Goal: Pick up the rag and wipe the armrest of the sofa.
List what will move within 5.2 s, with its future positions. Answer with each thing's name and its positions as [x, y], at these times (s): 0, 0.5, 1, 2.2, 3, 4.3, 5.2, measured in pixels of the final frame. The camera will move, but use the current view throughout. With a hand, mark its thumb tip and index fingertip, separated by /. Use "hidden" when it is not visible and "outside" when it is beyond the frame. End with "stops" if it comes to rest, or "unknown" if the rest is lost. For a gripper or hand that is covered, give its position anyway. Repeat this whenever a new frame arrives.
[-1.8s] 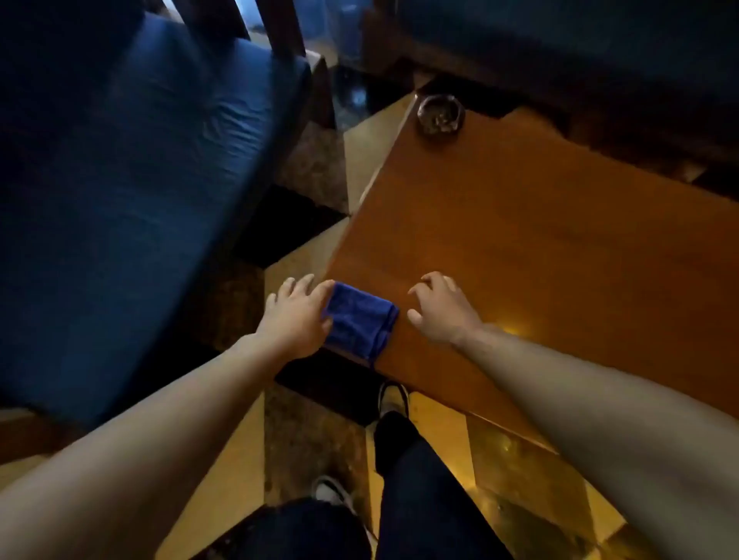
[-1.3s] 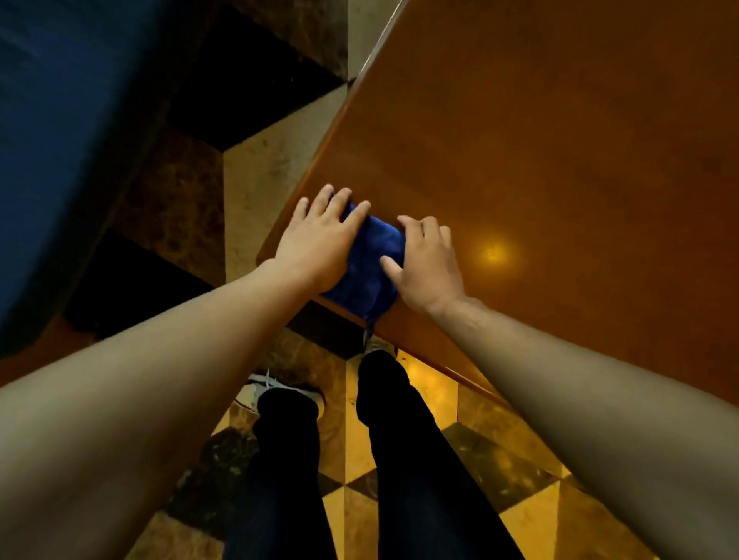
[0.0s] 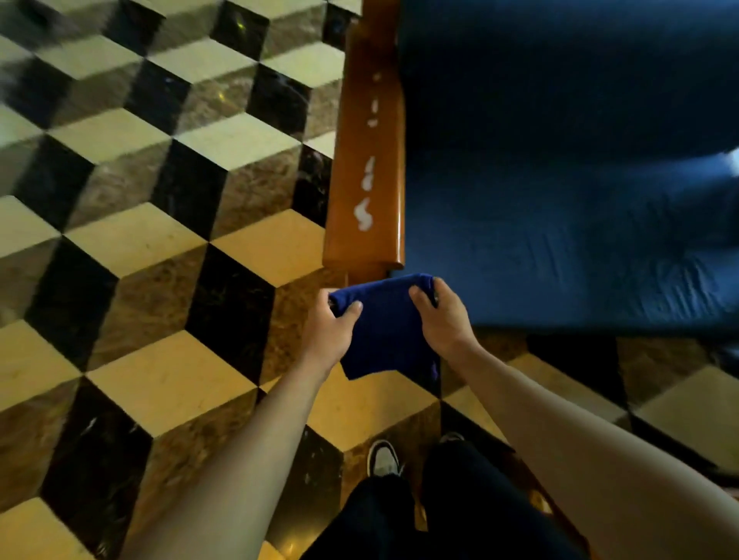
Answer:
blue cleaning rag: [387, 323] [384, 246] [373, 222] [343, 212] [357, 195] [374, 71] [361, 127]
left hand: [358, 298]/[348, 294] [364, 225]/[356, 216] [356, 218]/[343, 207] [320, 174]/[337, 196] [336, 154]/[346, 177] [337, 61]/[353, 87] [324, 94]/[345, 113]
right hand: [417, 286]/[413, 292] [406, 226]/[409, 229] [366, 215]/[404, 206] [328, 216]/[360, 188] [337, 194]/[385, 178] [358, 69]/[378, 67] [355, 137]/[346, 125]

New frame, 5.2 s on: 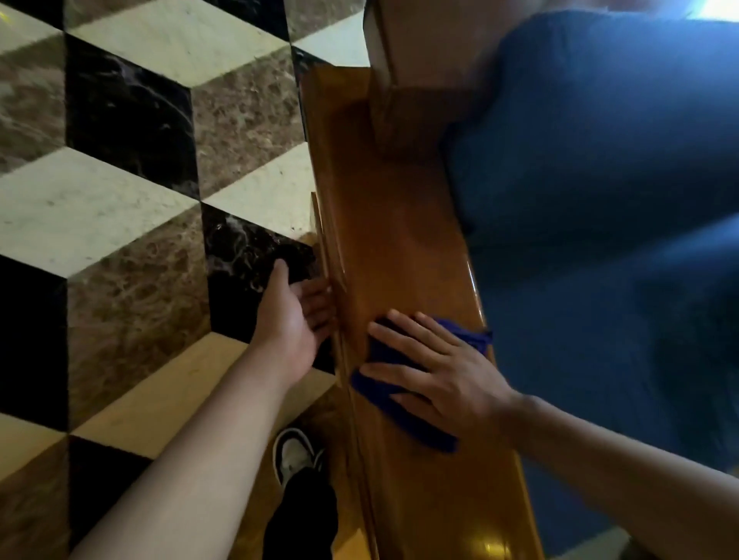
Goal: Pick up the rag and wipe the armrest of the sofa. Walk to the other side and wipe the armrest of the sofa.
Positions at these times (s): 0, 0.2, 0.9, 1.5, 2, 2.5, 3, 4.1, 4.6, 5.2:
blue cleaning rag: [406, 372] [427, 288] [347, 302] [384, 467] outside [398, 553] [331, 212] outside outside outside
left hand: [282, 259]/[333, 282] [308, 323]/[352, 340] [322, 547]/[319, 534] outside outside [294, 555]/[355, 532] [318, 332]/[335, 340] outside outside outside
right hand: [391, 384]/[363, 354] [426, 270]/[418, 236] [323, 338]/[322, 295] [340, 519]/[353, 475] outside outside [290, 220]/[313, 194] outside outside outside

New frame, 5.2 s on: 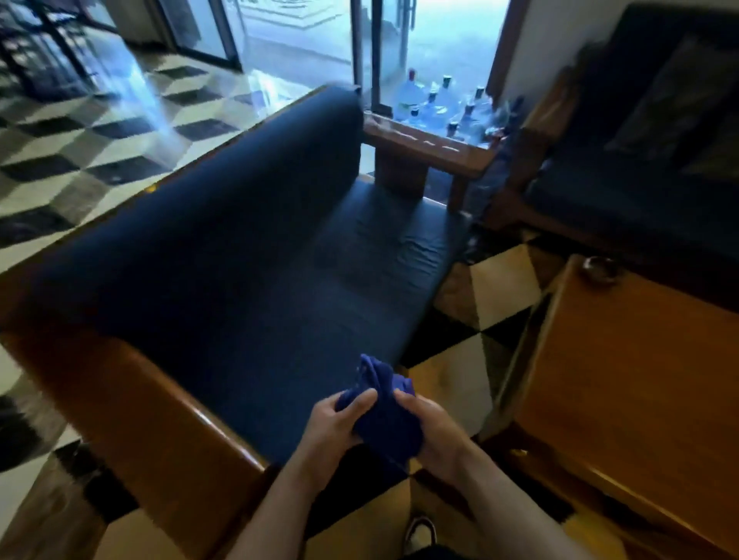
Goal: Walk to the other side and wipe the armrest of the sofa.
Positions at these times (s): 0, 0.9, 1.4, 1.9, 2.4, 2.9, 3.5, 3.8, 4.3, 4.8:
blue cleaning rag: [385, 412] [471, 225] [526, 184] [486, 154] [461, 162] [421, 146] [407, 143] [378, 133] [353, 125] [358, 127]
left hand: [374, 394]/[379, 399] [458, 215]/[457, 221] [506, 174]/[505, 178] [467, 152]/[469, 156] [435, 173]/[440, 183] [411, 164]/[422, 165] [370, 142]/[371, 160] [354, 147]/[354, 156] [355, 149]/[359, 158] [354, 149]/[364, 151]
right hand: [392, 393]/[379, 393] [491, 208]/[494, 209] [541, 172]/[539, 176] [489, 140]/[489, 143] [451, 164]/[462, 156] [415, 136]/[417, 148] [396, 133]/[402, 142] [368, 122]/[374, 134] [340, 114]/[344, 125] [338, 114]/[333, 110]

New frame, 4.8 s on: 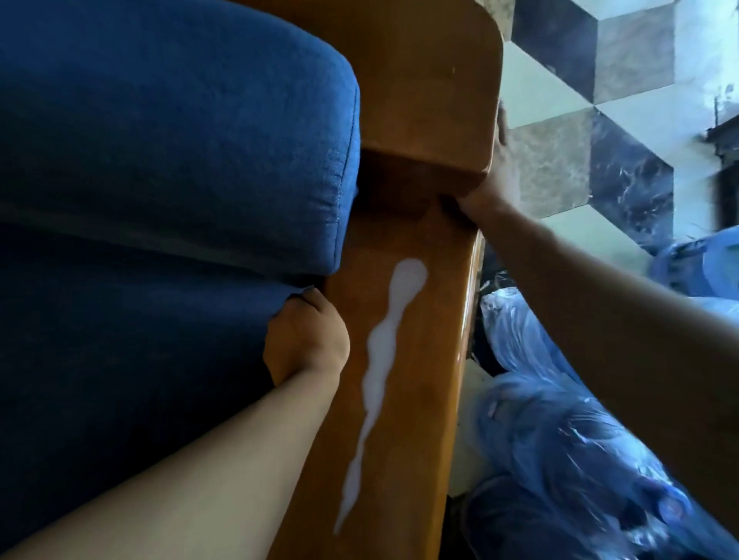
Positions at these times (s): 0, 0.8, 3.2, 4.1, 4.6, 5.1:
blue cleaning rag: [435, 243] [396, 295] [324, 465] outside [346, 509] [270, 555]
left hand: [295, 287]/[316, 315] [273, 309]/[310, 322] outside outside outside outside
right hand: [465, 147]/[485, 118] [370, 302]/[382, 240] [265, 493]/[267, 427] outside [338, 541]/[351, 472] outside

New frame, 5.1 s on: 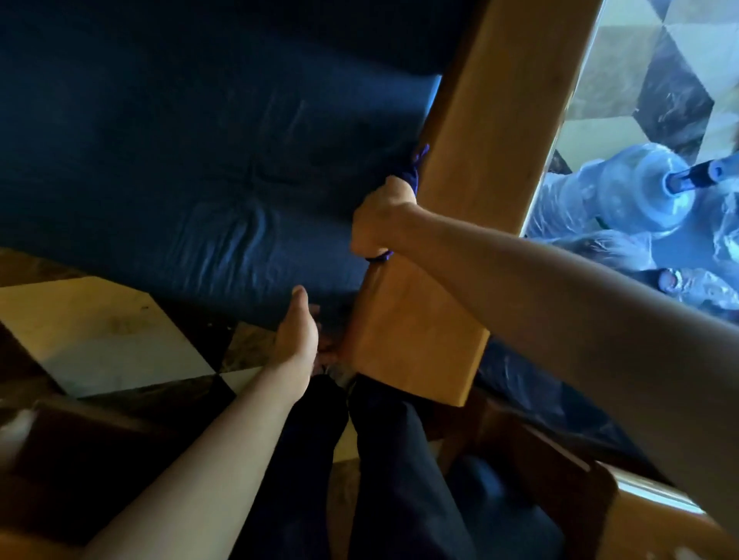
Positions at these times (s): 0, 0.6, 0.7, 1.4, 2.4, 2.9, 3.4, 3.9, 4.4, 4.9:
blue cleaning rag: [404, 191] [425, 317] [465, 338] outside outside outside outside outside outside outside
left hand: [298, 287]/[327, 309] [329, 289]/[350, 313] [332, 286]/[339, 307] [522, 460]/[517, 490] outside outside outside outside/[732, 511] [697, 472]/[674, 491] [674, 459]/[645, 478]
right hand: [368, 259]/[377, 248] [414, 341]/[433, 303] [454, 347]/[483, 324] outside outside outside outside outside outside outside

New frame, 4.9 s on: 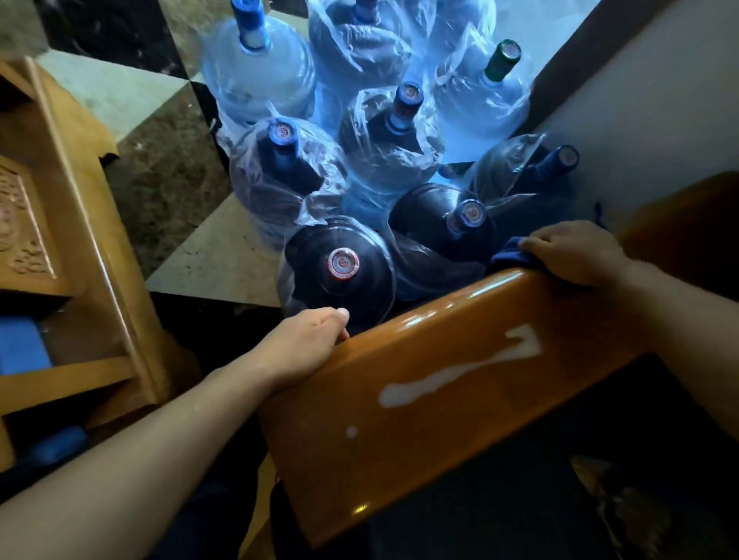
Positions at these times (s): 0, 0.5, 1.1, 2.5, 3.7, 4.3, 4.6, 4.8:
blue cleaning rag: [517, 254] [479, 334] [359, 342] [276, 383] [318, 378] [338, 463] [486, 393] [562, 359]
left hand: [344, 303]/[348, 341] [316, 313]/[321, 351] [285, 309]/[293, 353] [269, 303]/[286, 347] [269, 285]/[289, 336] [288, 353]/[302, 375] [362, 309]/[358, 355] [384, 287]/[382, 334]
right hand: [527, 234]/[533, 258] [468, 328]/[472, 293] [345, 325]/[371, 338] [266, 367]/[292, 364] [259, 392]/[274, 363] [310, 463]/[392, 446] [503, 384]/[503, 410] [573, 360]/[574, 387]

